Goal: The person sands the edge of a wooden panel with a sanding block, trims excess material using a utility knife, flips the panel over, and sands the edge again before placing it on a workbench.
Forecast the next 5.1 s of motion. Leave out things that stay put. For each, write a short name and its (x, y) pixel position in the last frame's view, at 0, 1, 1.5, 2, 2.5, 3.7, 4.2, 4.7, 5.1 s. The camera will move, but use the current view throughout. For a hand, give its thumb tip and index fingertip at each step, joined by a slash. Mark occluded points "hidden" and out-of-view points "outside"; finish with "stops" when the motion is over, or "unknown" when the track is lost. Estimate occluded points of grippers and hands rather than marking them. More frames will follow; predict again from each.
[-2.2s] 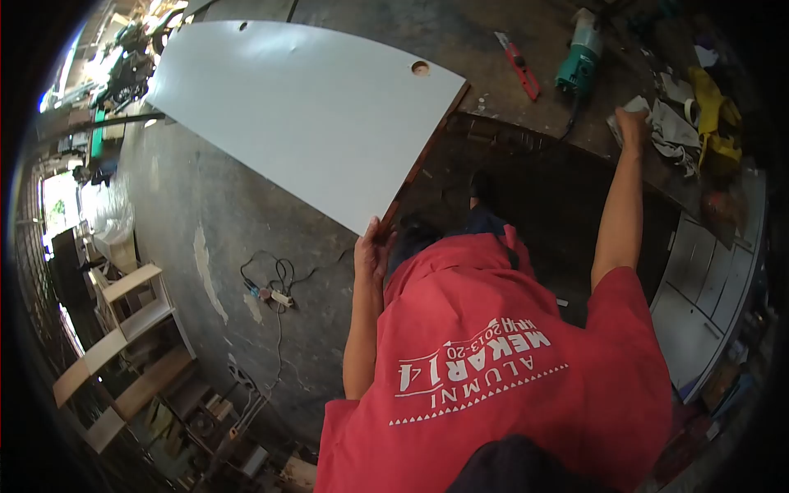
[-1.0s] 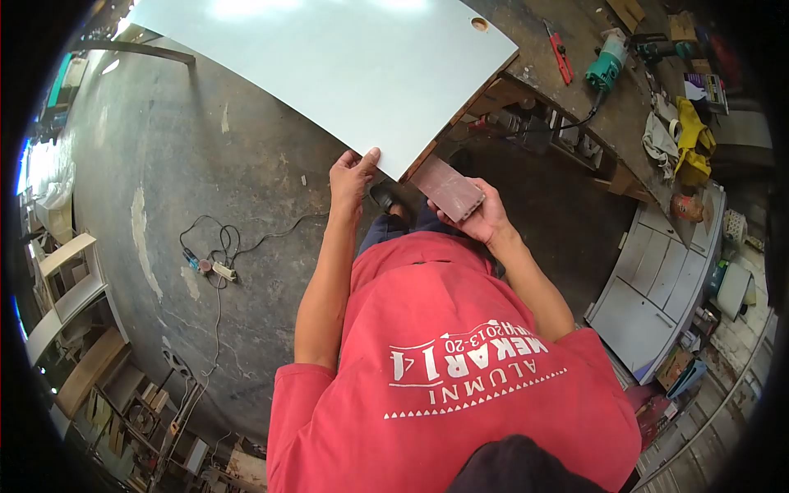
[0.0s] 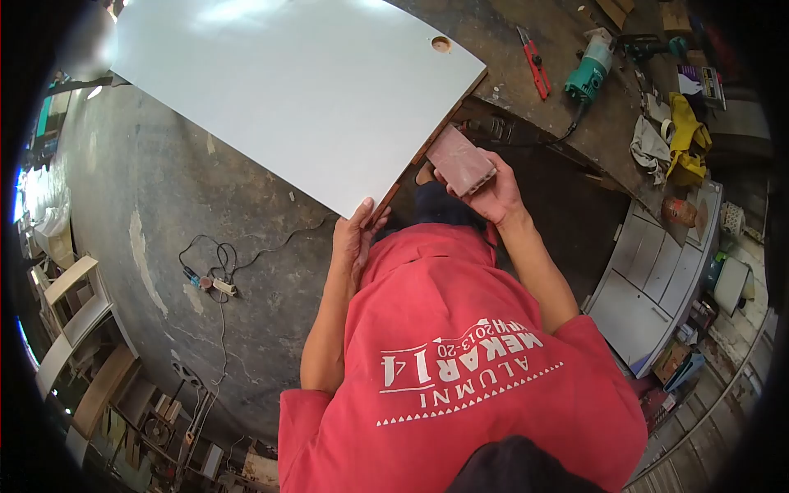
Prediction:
white laminated wooden panel: (296, 76) (274, 86) (275, 87) (278, 107) (286, 130) (289, 134) stops
sanding block: (460, 160) (482, 142) (483, 145) (440, 194) (394, 241) (406, 228) (424, 213) (443, 210) (442, 215)
left hand: (367, 198)/(373, 198) (339, 226)/(340, 224) (337, 228)/(340, 225) (346, 247)/(350, 243) (335, 254)/(339, 251) (346, 247)/(350, 245) (348, 243)/(352, 239) (340, 237)/(355, 233) (335, 234)/(360, 233)
right hand: (484, 152)/(452, 150) (510, 136)/(477, 133) (510, 140)/(479, 138) (460, 189)/(428, 188) (402, 239)/(373, 243) (413, 230)/(385, 230) (438, 213)/(406, 212) (457, 210)/(430, 207) (454, 216)/(429, 213)

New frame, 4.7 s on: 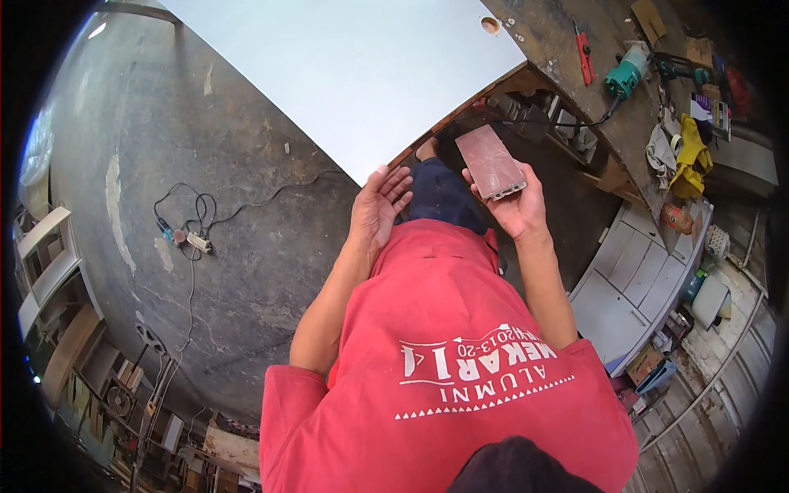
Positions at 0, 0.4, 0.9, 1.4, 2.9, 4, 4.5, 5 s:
white laminated wooden panel: (345, 43) (346, 48) (343, 51) (339, 40) outside outside outside outside
sanding block: (489, 161) (486, 167) (492, 176) (487, 176) (537, 155) (565, 46) stops
red utility knife: (583, 55) (583, 55) (583, 55) (583, 55) (583, 55) (585, 63) (571, 52) (557, 38)
left hand: (381, 167)/(395, 168) (376, 163)/(397, 171) (371, 165)/(378, 175) (371, 161)/(391, 166) (358, 152)/(363, 144) (513, 55)/(509, 57) (561, 5)/outside (558, 15)/(570, 0)
right hand: (516, 159)/(485, 151) (511, 165)/(482, 159) (516, 173)/(488, 167) (512, 175)/(485, 170) (567, 170)/(548, 144) (591, 48)/(595, 51) (574, 49)/(582, 54) (561, 34)/(567, 44)

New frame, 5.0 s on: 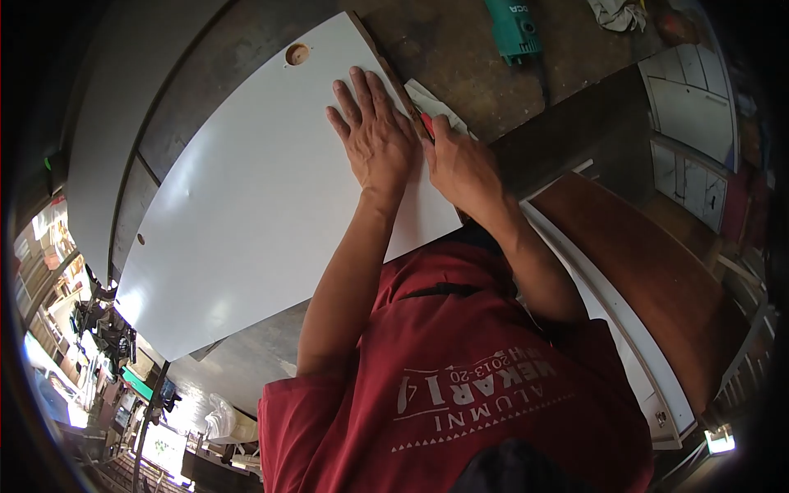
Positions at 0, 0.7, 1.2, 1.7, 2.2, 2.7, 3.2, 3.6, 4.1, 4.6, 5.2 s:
white laminated wooden panel: (253, 203) (259, 199) (260, 193) (263, 196) (264, 202) (287, 212) (289, 213) (281, 209) (257, 193) (253, 197) (253, 222)
red utility knife: (427, 126) (457, 153) (422, 116) (439, 155) (473, 216) (503, 158) (470, 132) (453, 109) (406, 85) (445, 160) (495, 73)
left hand: (394, 113)/(370, 74) (395, 112)/(373, 75) (397, 114)/(369, 76) (396, 112)/(372, 76) (396, 112)/(375, 75) (434, 241)/(449, 198) (440, 246)/(448, 204) (414, 194)/(417, 144) (382, 85)/(362, 48) (382, 85)/(364, 49) (389, 261)/(390, 264)
right hand: (427, 141)/(442, 130) (455, 178)/(470, 167) (423, 134)/(437, 125) (442, 174)/(453, 162) (475, 227)/(486, 220) (489, 165)/(497, 162) (456, 143)/(459, 144) (448, 131)/(458, 112) (409, 112)/(419, 103) (444, 186)/(458, 174) (470, 87)/(485, 62)

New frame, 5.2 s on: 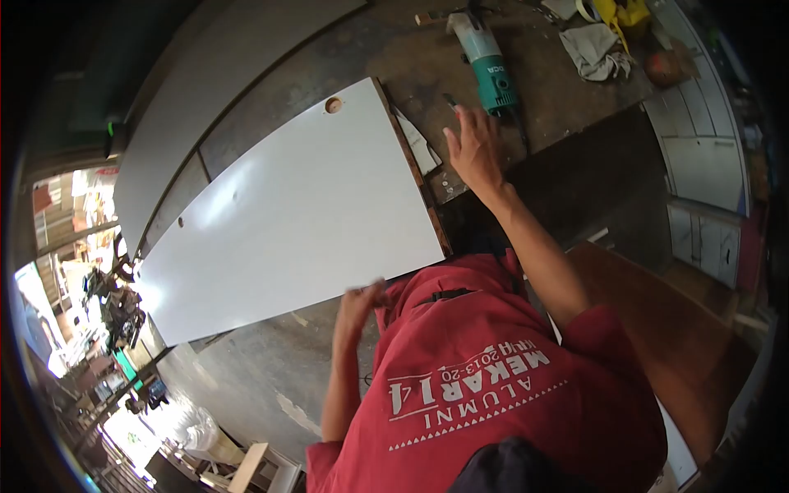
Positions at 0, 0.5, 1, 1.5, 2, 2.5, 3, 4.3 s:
white laminated wooden panel: (277, 219) (281, 224) (285, 222) (288, 226) (286, 224) (284, 226) (289, 230) (279, 209)
sanding block: (419, 145) (415, 145) (435, 140) (406, 107) (397, 99) (401, 100) (403, 99) (396, 97)
red utility knife: (461, 118) (490, 133) (490, 133) (490, 133) (490, 133) (490, 133) (490, 133) (391, 105)
left hand: (378, 275)/(381, 282) (373, 274)/(375, 264) (376, 272)/(378, 262) (379, 271)/(382, 262) (377, 269)/(382, 259) (377, 270)/(384, 260) (380, 269)/(385, 262) (388, 132)/(369, 101)
right hand: (448, 133)/(460, 112) (425, 156)/(419, 128) (454, 140)/(428, 135) (421, 103)/(403, 100) (408, 103)/(390, 91) (416, 99)/(395, 93) (413, 119)/(419, 94) (396, 126)/(402, 109)

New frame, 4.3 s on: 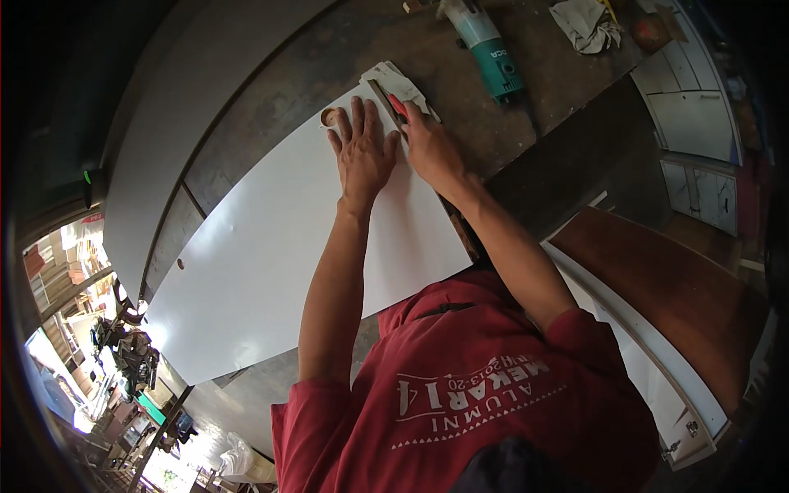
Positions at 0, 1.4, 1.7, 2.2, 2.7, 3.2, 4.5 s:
white laminated wooden panel: (286, 234) (285, 257) (300, 260) (300, 267) (266, 310) (264, 310) (304, 287)
red utility knife: (397, 106) (488, 120) stops
left hand: (395, 134)/(368, 103) (370, 264)/(337, 248) (406, 301)/(398, 296) (424, 280)/(428, 265) (422, 293)/(425, 274) (422, 292)/(420, 272) (424, 286)/(424, 274)
right hand: (404, 128)/(407, 108) (427, 150)/(440, 145) (410, 168)/(428, 159) (402, 157)/(419, 146) (397, 145)/(406, 139) (376, 111)/(388, 107) (418, 183)/(431, 177)

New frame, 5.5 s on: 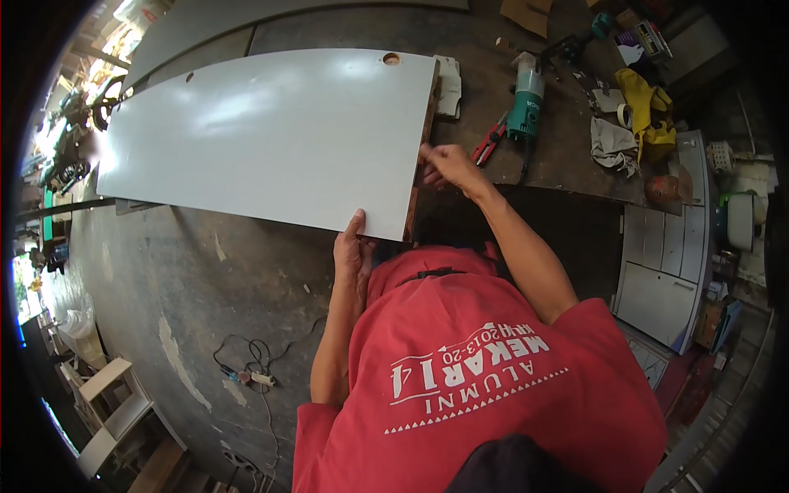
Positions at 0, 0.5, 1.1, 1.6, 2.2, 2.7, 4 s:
white laminated wooden panel: (277, 138) (287, 110) (294, 68) (302, 42) (334, 32) (338, 34) (334, 39)
red utility knife: (489, 141) (489, 141) (491, 143) (486, 133) (450, 79) (448, 97) (452, 129)
left hand: (358, 210)/(362, 209) (372, 182)/(375, 181) (401, 124)/(403, 134) (415, 86)/(413, 77) (431, 75)/(426, 53) stops
right hand: (418, 159)/(425, 162) (444, 137)/(446, 121) (482, 138)/(495, 127) (476, 142)/(487, 138) (446, 88)/(454, 90) (444, 107)/(453, 109) (449, 140)/(458, 144)

